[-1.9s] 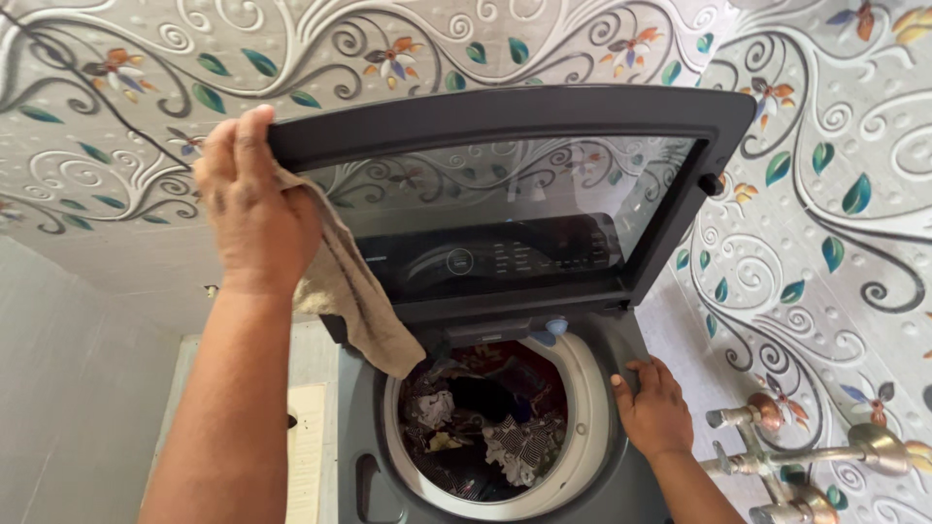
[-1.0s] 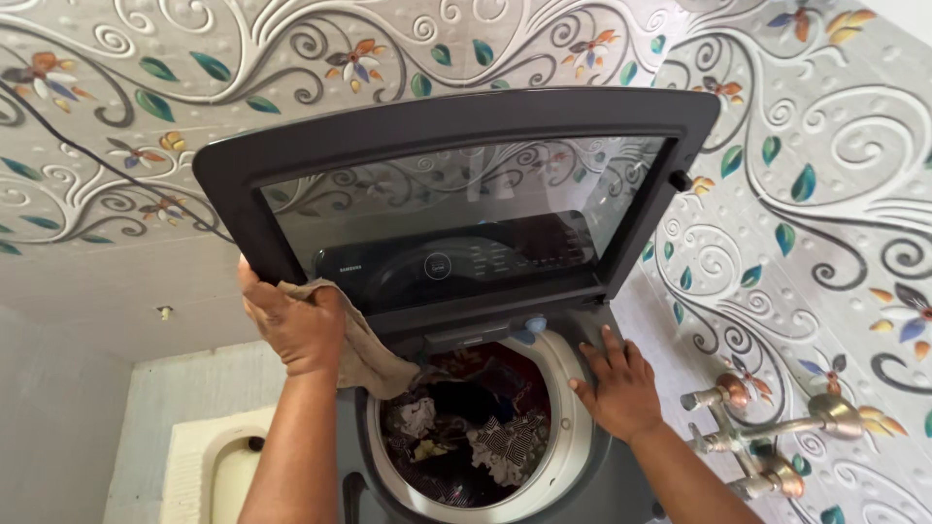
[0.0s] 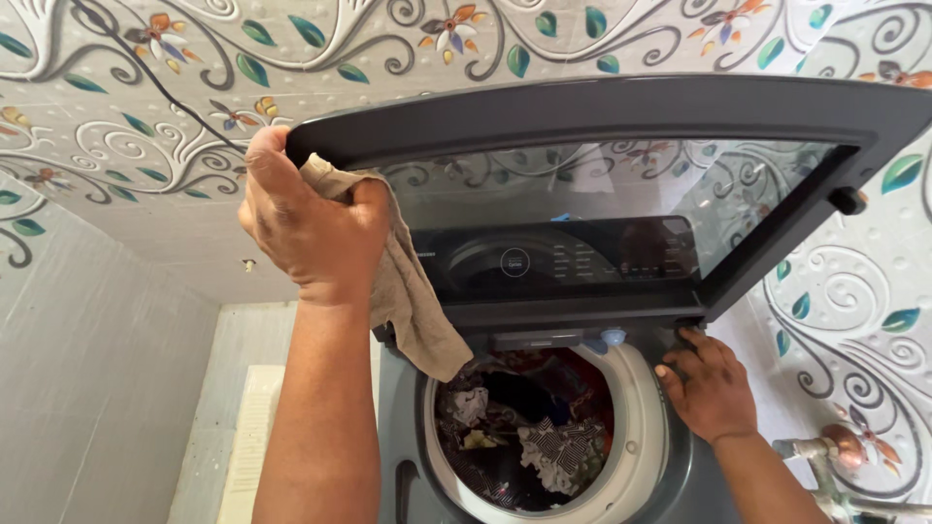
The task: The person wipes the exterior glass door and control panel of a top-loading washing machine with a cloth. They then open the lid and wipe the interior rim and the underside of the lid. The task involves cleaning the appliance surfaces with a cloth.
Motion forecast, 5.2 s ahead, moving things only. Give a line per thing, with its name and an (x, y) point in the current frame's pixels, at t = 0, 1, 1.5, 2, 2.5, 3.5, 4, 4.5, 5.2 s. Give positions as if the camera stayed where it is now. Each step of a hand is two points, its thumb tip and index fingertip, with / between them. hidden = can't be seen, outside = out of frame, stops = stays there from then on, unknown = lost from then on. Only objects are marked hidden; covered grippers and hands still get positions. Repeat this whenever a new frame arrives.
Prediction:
beige cleaning cloth: (403, 284) (398, 299) (424, 357) (483, 399) (496, 344) (424, 340) (415, 407) (393, 369) (444, 355)
left hand: (345, 173)/(285, 135) (339, 184)/(244, 145) (397, 315)/(345, 313) (486, 401)/(470, 393) (324, 157)/(324, 170) (391, 372)/(404, 353) (390, 398)/(400, 374) (349, 360)/(346, 348) (423, 342)/(423, 324)
right hand: (659, 369)/(668, 358) (664, 367)/(673, 358) (666, 370)/(675, 363) (491, 460)/(481, 432) (557, 278)/(517, 267) (455, 319)/(447, 301) (441, 344)/(430, 334) (433, 316)/(439, 308) (439, 297)/(436, 284)

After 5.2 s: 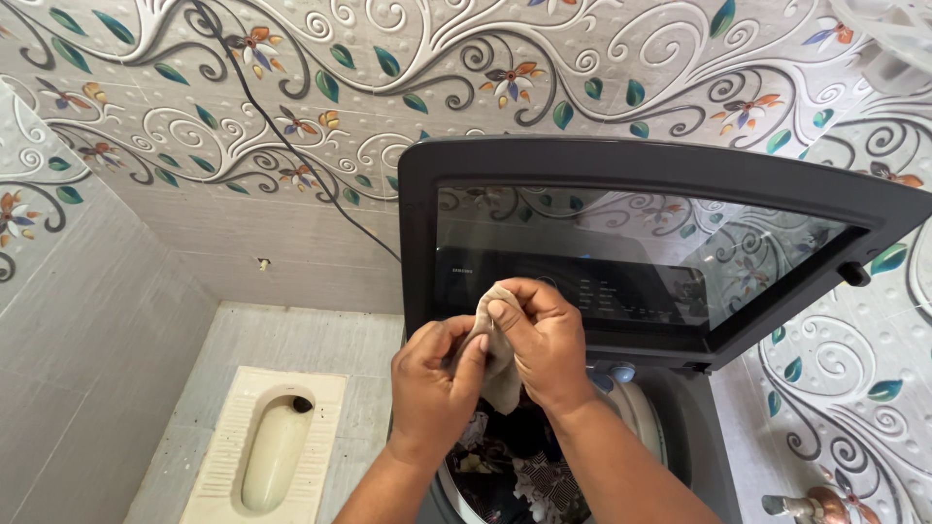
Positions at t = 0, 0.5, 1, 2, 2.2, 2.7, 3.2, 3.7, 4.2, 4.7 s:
beige cleaning cloth: (495, 354) (503, 334) (514, 298) (421, 303) (418, 326) (427, 337) (432, 380) (437, 310) (426, 371) (441, 403)
left hand: (482, 339)/(482, 324) (492, 353)/(499, 303) (477, 132)/(467, 133) (457, 131)/(446, 128) (451, 129)/(440, 127) (455, 132)/(445, 125) (462, 139)/(450, 137) (463, 134)/(449, 138) stops
right hand: (496, 304)/(493, 294) (491, 319)/(491, 294) (554, 206)/(563, 205) (438, 186)/(439, 188) (429, 195)/(428, 191) (439, 220)/(430, 217) (438, 318)/(433, 312) (445, 203)/(454, 192) (438, 307)/(433, 298) (439, 353)/(432, 326)

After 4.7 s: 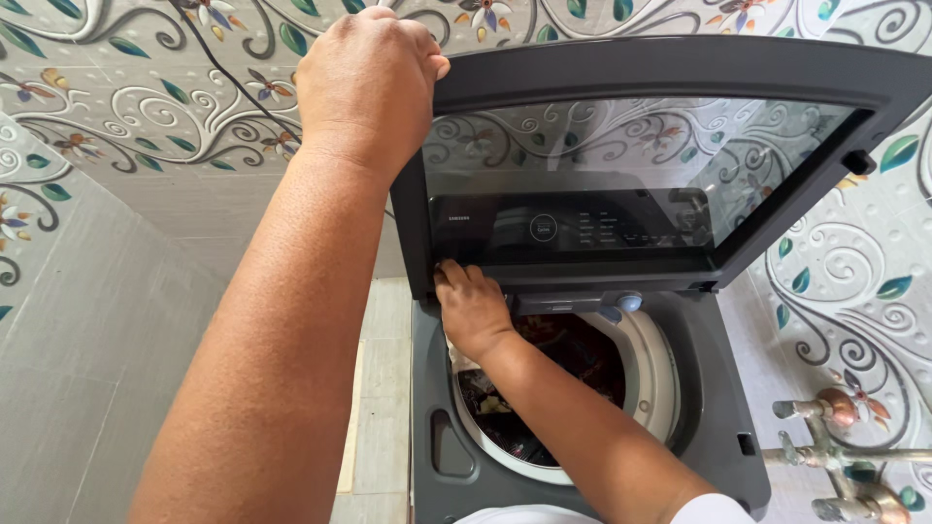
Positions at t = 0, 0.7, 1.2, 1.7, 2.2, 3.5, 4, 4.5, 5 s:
beige cleaning cloth: (459, 346) (586, 329) (656, 337) (620, 335) (481, 349) (441, 317) (440, 321) (430, 329) (532, 345)
left hand: (445, 57)/(428, 62) (442, 62)/(425, 62) (444, 58)/(427, 63) (443, 55)/(426, 57) (438, 55)/(420, 56) (420, 57)/(403, 49) (424, 54)/(407, 57) (430, 69)/(413, 70) (437, 62)/(422, 64)
right hand: (451, 299)/(441, 275) (617, 308)/(600, 271) (707, 292)/(701, 263) (632, 291)/(630, 270) (481, 293)/(461, 271) (432, 269)/(444, 258) (443, 277)/(452, 270) (440, 289)/(428, 273) (545, 299)/(533, 268)

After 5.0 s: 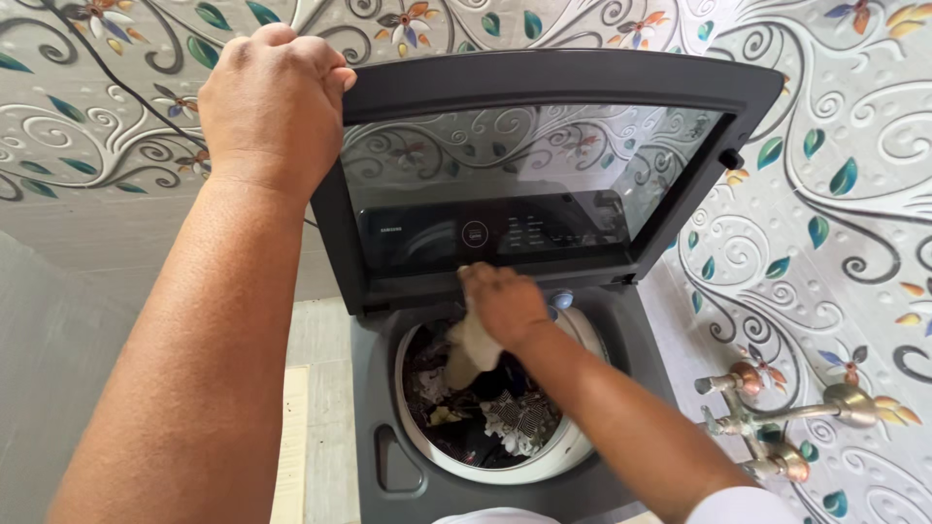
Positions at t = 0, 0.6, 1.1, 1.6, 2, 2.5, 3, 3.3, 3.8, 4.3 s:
beige cleaning cloth: (472, 342) (588, 331) (584, 329) (542, 337) (511, 436) (564, 422) (554, 399) (575, 358) (525, 295) (414, 241)
left hand: (348, 69)/(334, 71) (346, 73)/(336, 70) (348, 74)/(339, 70) (340, 76)/(334, 68) (318, 84)/(307, 51) (581, 436)/(564, 392) (549, 362)/(559, 366) (550, 291)/(568, 296) (511, 224)/(499, 226) (347, 136)/(354, 129)
right hand: (481, 296)/(467, 267) (626, 285)/(623, 255) (620, 271)/(622, 257) (536, 309)/(528, 292) (532, 372)/(531, 372) (581, 392)/(581, 391) (614, 352)/(621, 326) (612, 354)/(639, 316) (609, 362)/(636, 322) (607, 361)/(636, 324)

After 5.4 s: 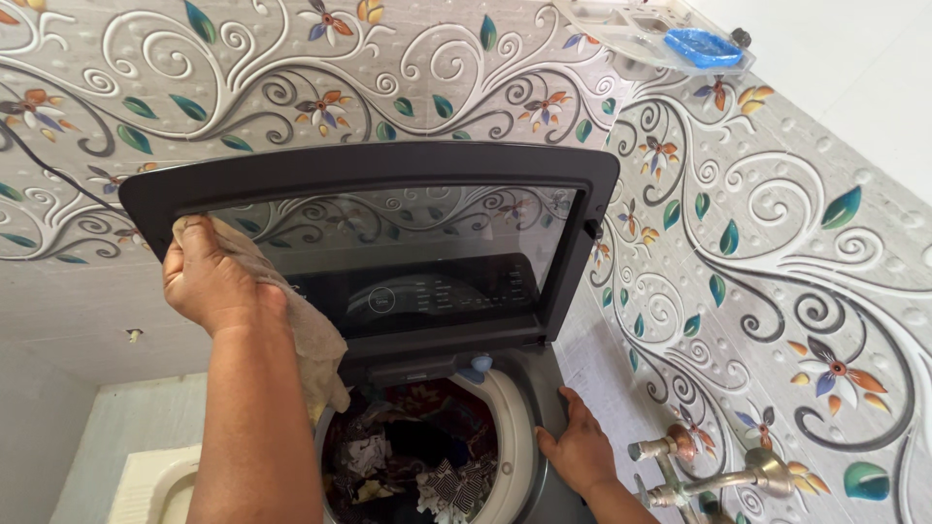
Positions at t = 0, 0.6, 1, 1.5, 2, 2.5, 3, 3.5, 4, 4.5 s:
beige cleaning cloth: (299, 323) (348, 281) (444, 275) (519, 267) (569, 263) (588, 256) (577, 253) (563, 292) (564, 300) (575, 292)
left hand: (192, 211)/(201, 214) (293, 194)/(296, 209) (409, 190)/(415, 209) (502, 186)/(506, 211) (566, 190)/(577, 204) (605, 204)/(595, 198) (586, 214)/(586, 199) (576, 277)/(572, 260) (575, 256)/(570, 246) (590, 210)/(589, 201)

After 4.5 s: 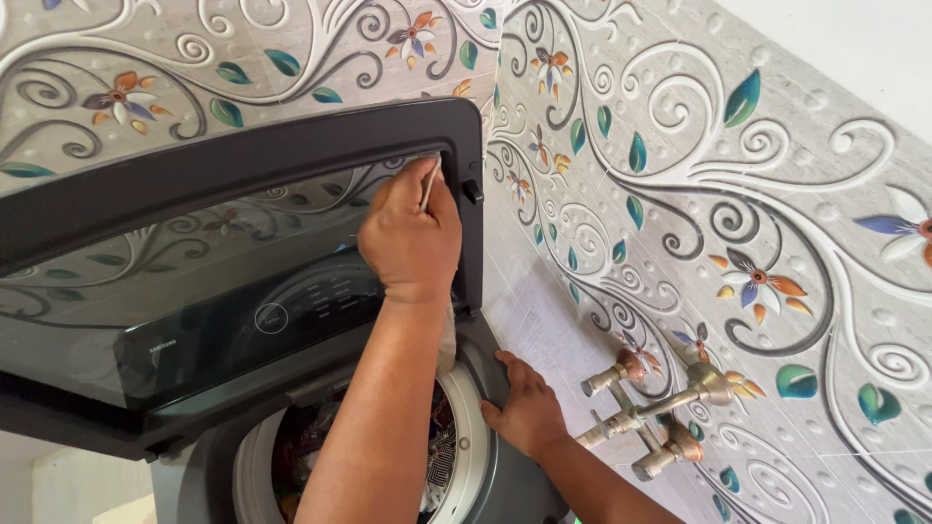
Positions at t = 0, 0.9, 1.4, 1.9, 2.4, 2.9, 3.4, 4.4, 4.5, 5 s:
beige cleaning cloth: (441, 269) (450, 276) (455, 304) (447, 284) (447, 301) (401, 357) (393, 355) (323, 461) (317, 460) outside
left hand: (431, 170)/(427, 160) (429, 153)/(428, 163) (440, 224)/(438, 233) (445, 260)/(444, 275) (447, 282)/(446, 298) (446, 289)/(444, 290) (450, 309)/(444, 301) (276, 380)/(269, 382) (265, 392)/(250, 386) outside/(266, 506)

